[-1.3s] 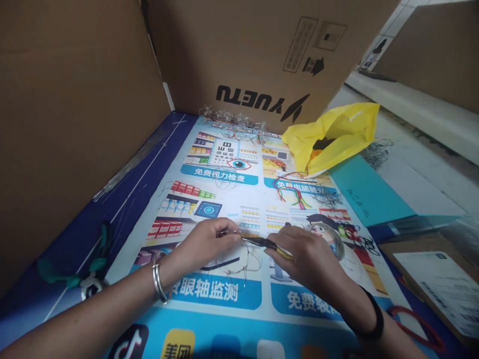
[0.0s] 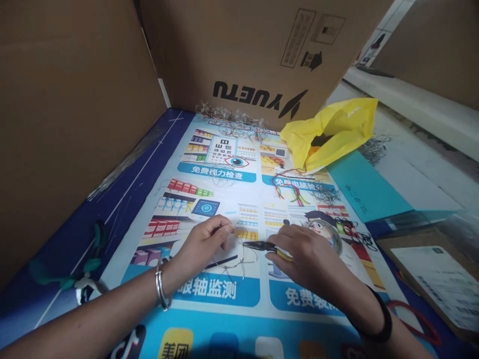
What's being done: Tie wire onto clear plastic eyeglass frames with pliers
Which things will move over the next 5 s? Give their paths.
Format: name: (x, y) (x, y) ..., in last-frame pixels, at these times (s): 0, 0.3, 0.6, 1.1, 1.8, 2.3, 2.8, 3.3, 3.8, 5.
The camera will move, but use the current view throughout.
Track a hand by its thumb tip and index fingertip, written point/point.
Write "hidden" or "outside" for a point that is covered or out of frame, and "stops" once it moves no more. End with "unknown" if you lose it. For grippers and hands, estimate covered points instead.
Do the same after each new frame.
right hand: (271, 252)/(272, 248) (270, 250)/(269, 246) (267, 249)/(268, 245) (266, 249)/(268, 247) (268, 246)/(271, 247) (273, 254)/(274, 251) (271, 252)/(272, 250) (272, 251)/(274, 247) (271, 252)/(274, 251) (262, 247)/(267, 247)

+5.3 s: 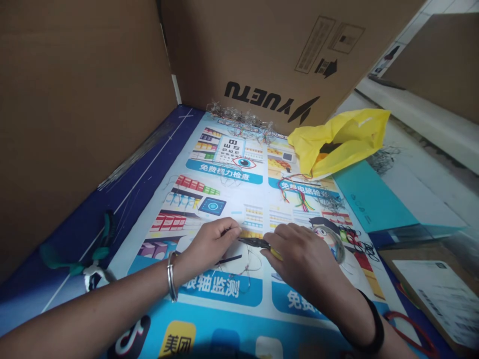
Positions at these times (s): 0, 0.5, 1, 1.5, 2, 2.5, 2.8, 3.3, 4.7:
yellow-handled needle-nose pliers: (267, 245) (264, 242) (274, 251) (273, 254) (274, 251) (274, 251) (273, 249) stops
left hand: (241, 229)/(239, 241) (241, 226)/(239, 239) (238, 225)/(239, 236) (239, 228)/(240, 237) (239, 228)/(240, 236) (238, 226)/(239, 234) (237, 225)/(238, 234) (235, 225)/(238, 236) (241, 230)/(237, 231)
right hand: (267, 247)/(272, 249) (268, 244)/(270, 247) (275, 255)/(276, 251) (273, 256)/(276, 258) (272, 254)/(278, 255) (272, 254)/(278, 257) (274, 251)/(279, 255) (274, 250)/(281, 255) (271, 249)/(271, 245)

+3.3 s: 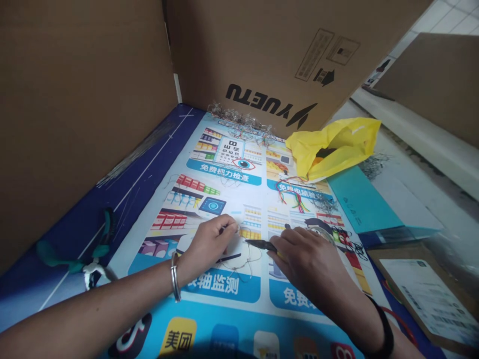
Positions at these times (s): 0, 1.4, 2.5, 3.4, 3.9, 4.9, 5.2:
yellow-handled needle-nose pliers: (272, 247) (272, 244) (269, 248) (273, 244) (271, 246) (270, 244) (280, 235)
clear plastic piece with thin wire: (240, 235) (243, 237) (243, 242) (244, 237) (245, 238) (244, 238) (249, 248)
left hand: (236, 225)/(238, 235) (241, 229)/(237, 230) (241, 235)/(241, 239) (239, 228)/(242, 234) (240, 229)/(244, 236) (241, 228)/(241, 237) (246, 239)/(246, 250)
right hand: (273, 249)/(280, 254) (270, 248)/(270, 244) (266, 252)/(266, 250) (268, 248)/(267, 242) (266, 250)/(264, 243) (266, 248)/(263, 242) (274, 240)/(272, 239)

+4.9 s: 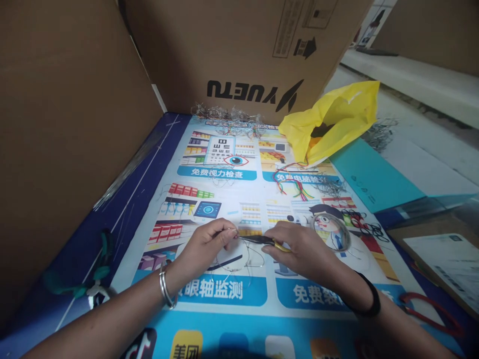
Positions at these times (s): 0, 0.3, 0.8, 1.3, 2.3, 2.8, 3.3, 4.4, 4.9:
yellow-handled needle-nose pliers: (270, 241) (279, 230) (242, 222) (203, 206) (219, 206) (254, 213) (265, 229) (268, 230) (265, 234)
clear plastic piece with thin wire: (239, 239) (244, 249) (259, 279) (254, 268) (256, 269) (247, 258) (247, 247) (241, 240) (235, 232)
left hand: (234, 230)/(236, 238) (240, 241)/(242, 252) (256, 273)/(256, 286) (252, 264)/(251, 277) (255, 266)/(252, 278) (246, 253)/(248, 265) (242, 238)/(244, 248) (236, 232)/(242, 241) (233, 223)/(233, 235)
right hand: (266, 247)/(264, 240) (273, 237)/(272, 236) (234, 227)/(244, 227) (203, 212)/(210, 207) (220, 210)/(224, 208) (255, 217)/(262, 218) (276, 234)/(272, 232) (260, 234)/(260, 237) (262, 237)/(262, 233)

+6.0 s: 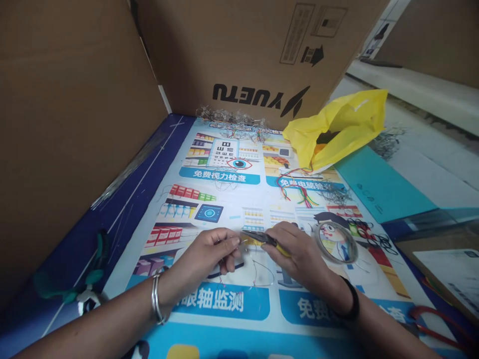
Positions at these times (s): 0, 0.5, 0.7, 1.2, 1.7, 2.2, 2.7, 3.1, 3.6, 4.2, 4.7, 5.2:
yellow-handled needle-nose pliers: (271, 241) (269, 245) (270, 243) (269, 243) (270, 240) (269, 249) (265, 251) stops
left hand: (242, 237)/(241, 249) (240, 234)/(236, 248) (240, 234)/(239, 247) (242, 239)/(239, 245) (239, 237)/(234, 240) (237, 237)/(231, 236) (237, 239)/(231, 237) (236, 240)/(229, 239) stops
right hand: (266, 244)/(265, 240) (264, 247)/(265, 241) (265, 246)/(264, 240) (263, 247)/(262, 242) (266, 244)/(265, 238) (266, 252)/(267, 246) (264, 254)/(266, 248) (269, 253)/(268, 250) (267, 250)/(266, 249) (263, 252)/(263, 246) (265, 251)/(264, 247) (264, 252)/(265, 250)

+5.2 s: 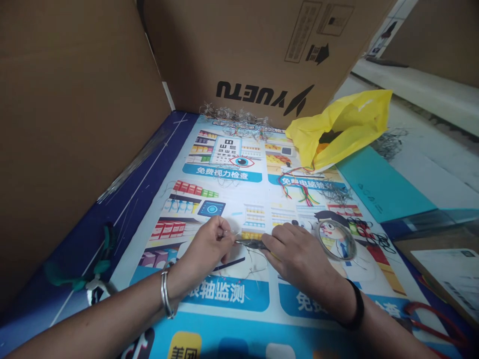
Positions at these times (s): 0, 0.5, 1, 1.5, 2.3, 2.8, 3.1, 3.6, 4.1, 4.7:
yellow-handled needle-nose pliers: (264, 245) (282, 236) (270, 231) (271, 226) (269, 229) (271, 223) (293, 229) (283, 235) stops
left hand: (236, 235)/(230, 234) (229, 224)/(226, 228) (231, 224)/(228, 228) (237, 231)/(233, 236) stops
right hand: (265, 247)/(266, 245) (278, 241)/(278, 236) (261, 245)/(265, 238) (260, 236)/(264, 232) (259, 239)/(263, 234) (263, 231)/(263, 228) (290, 237)/(282, 229) (281, 238)/(273, 236) stops

